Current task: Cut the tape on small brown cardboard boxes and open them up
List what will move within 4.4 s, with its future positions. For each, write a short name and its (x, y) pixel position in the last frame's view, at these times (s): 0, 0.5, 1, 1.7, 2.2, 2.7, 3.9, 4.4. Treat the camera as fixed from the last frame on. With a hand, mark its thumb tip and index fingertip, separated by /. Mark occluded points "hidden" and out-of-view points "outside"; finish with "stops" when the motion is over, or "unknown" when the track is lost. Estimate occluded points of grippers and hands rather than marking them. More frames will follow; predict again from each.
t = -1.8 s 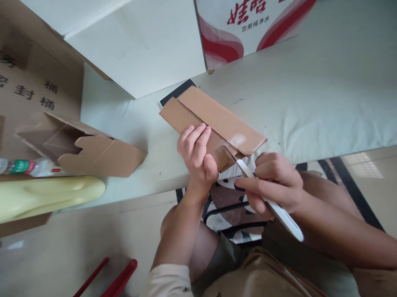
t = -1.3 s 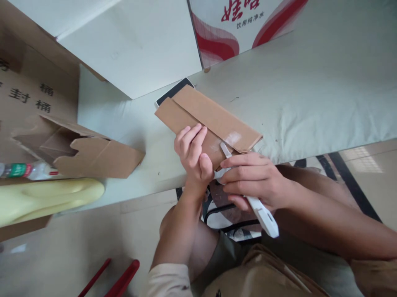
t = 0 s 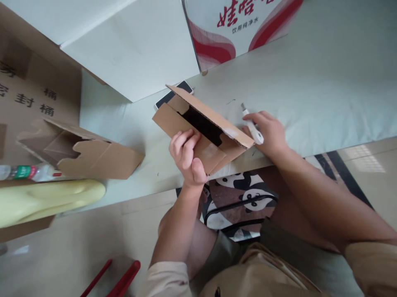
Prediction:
white utility knife: (252, 127) (235, 118) (240, 118) stops
small brown cardboard box: (203, 130) (197, 133) (185, 128) (204, 115) (206, 150) (188, 137) hidden (196, 200)
left hand: (197, 160)/(202, 136) (172, 156)/(178, 141) (133, 152)/(165, 140) (167, 141)/(168, 154) unknown
right hand: (245, 126)/(243, 119) (237, 138)/(231, 141) (231, 163)/(220, 129) (236, 139)/(242, 116) (263, 126)/(253, 122) (263, 111)/(255, 108) (249, 114)/(246, 117) (238, 132)/(239, 128)

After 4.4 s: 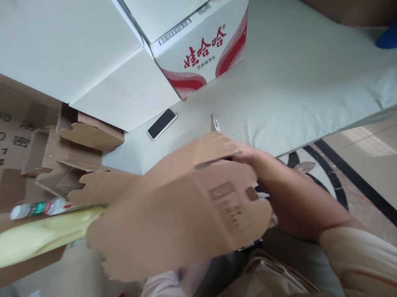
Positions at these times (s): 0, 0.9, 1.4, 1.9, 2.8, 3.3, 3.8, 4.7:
small brown cardboard box: (183, 210) (202, 138) (180, 140) (271, 113) hidden hidden hidden hidden
small brown cardboard box: (90, 186) (90, 186) (90, 186) (90, 186) (90, 186) (82, 186) (138, 193) (175, 164)
right hand: (211, 146)/(213, 143) (222, 136)/(219, 135) (217, 149)/(215, 147) (278, 139)/(291, 141) (225, 132)/(224, 128) (102, 194)/(85, 193) (163, 213)/(154, 224) (196, 160)/(185, 160)

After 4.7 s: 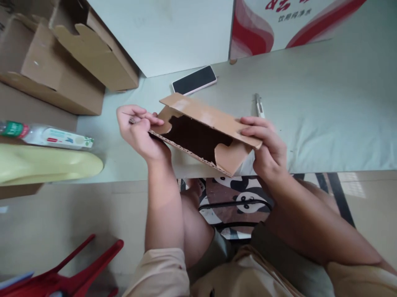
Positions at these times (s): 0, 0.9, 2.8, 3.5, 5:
white utility knife: (259, 107) (259, 107) (259, 107) (259, 107) (304, 116)
small brown cardboard box: (205, 136) (213, 142) (172, 91) (224, 103) (227, 113)
left hand: (147, 121)/(141, 115) (165, 129)/(172, 132) (169, 107)/(178, 113) (221, 134)/(213, 134) (253, 161)/(244, 153)
right hand: (255, 141)/(237, 136) (298, 160)/(264, 152) (254, 163)/(237, 152) (277, 182)/(262, 161) (297, 136)/(297, 109)

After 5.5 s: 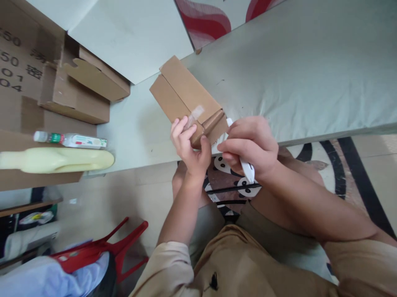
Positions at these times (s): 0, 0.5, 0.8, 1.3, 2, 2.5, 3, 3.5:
white utility knife: (241, 153) (240, 152) (220, 151) (215, 146) (245, 164) (232, 106) (228, 100) (228, 100)
small brown cardboard box: (188, 103) (188, 102) (188, 100) (187, 101) (194, 99) (174, 100) (177, 119) (177, 117)
left hand: (201, 137)/(198, 129) (202, 137)/(197, 130) (203, 139)/(198, 130) (202, 141)/(198, 131) (201, 136)/(197, 131) (150, 141)/(137, 141) (155, 153)/(156, 150) (155, 153)/(155, 143)
right hand: (225, 150)/(215, 150) (226, 170)/(218, 144) (207, 152)/(206, 142) (204, 140)/(204, 141) (236, 158)/(221, 155) (236, 122)/(226, 103) (204, 147)/(203, 115) (199, 145)/(202, 122)

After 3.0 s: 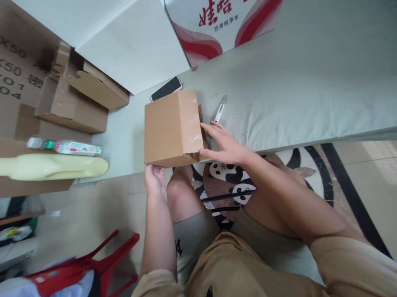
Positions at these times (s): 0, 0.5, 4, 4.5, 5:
small brown cardboard box: (174, 128) (174, 126) (191, 112) (231, 108) (266, 34)
left hand: (152, 160)/(153, 157) (152, 159)/(152, 150) (150, 121)/(159, 118) (156, 115)/(168, 114) (159, 115)/(169, 115)
right hand: (199, 154)/(198, 125) (194, 152)/(197, 131) (213, 119)/(215, 117) (242, 128)/(252, 141) unknown

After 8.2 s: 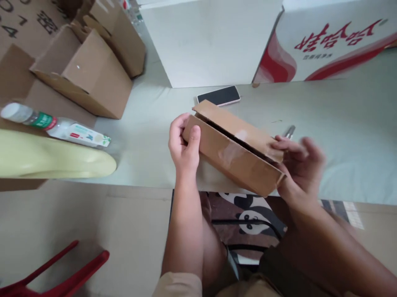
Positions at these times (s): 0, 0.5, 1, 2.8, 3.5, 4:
white utility knife: (289, 134) (289, 134) (289, 134) (384, 211) (350, 210) hidden
small brown cardboard box: (234, 148) (219, 149) (246, 116) (257, 129) stops
left hand: (196, 128)/(191, 116) (186, 126)/(190, 117) unknown
right hand: (272, 164)/(289, 143) (298, 167)/(300, 145) (285, 194)/(301, 161) (371, 219)/(344, 210) (329, 201)/(323, 205) unknown

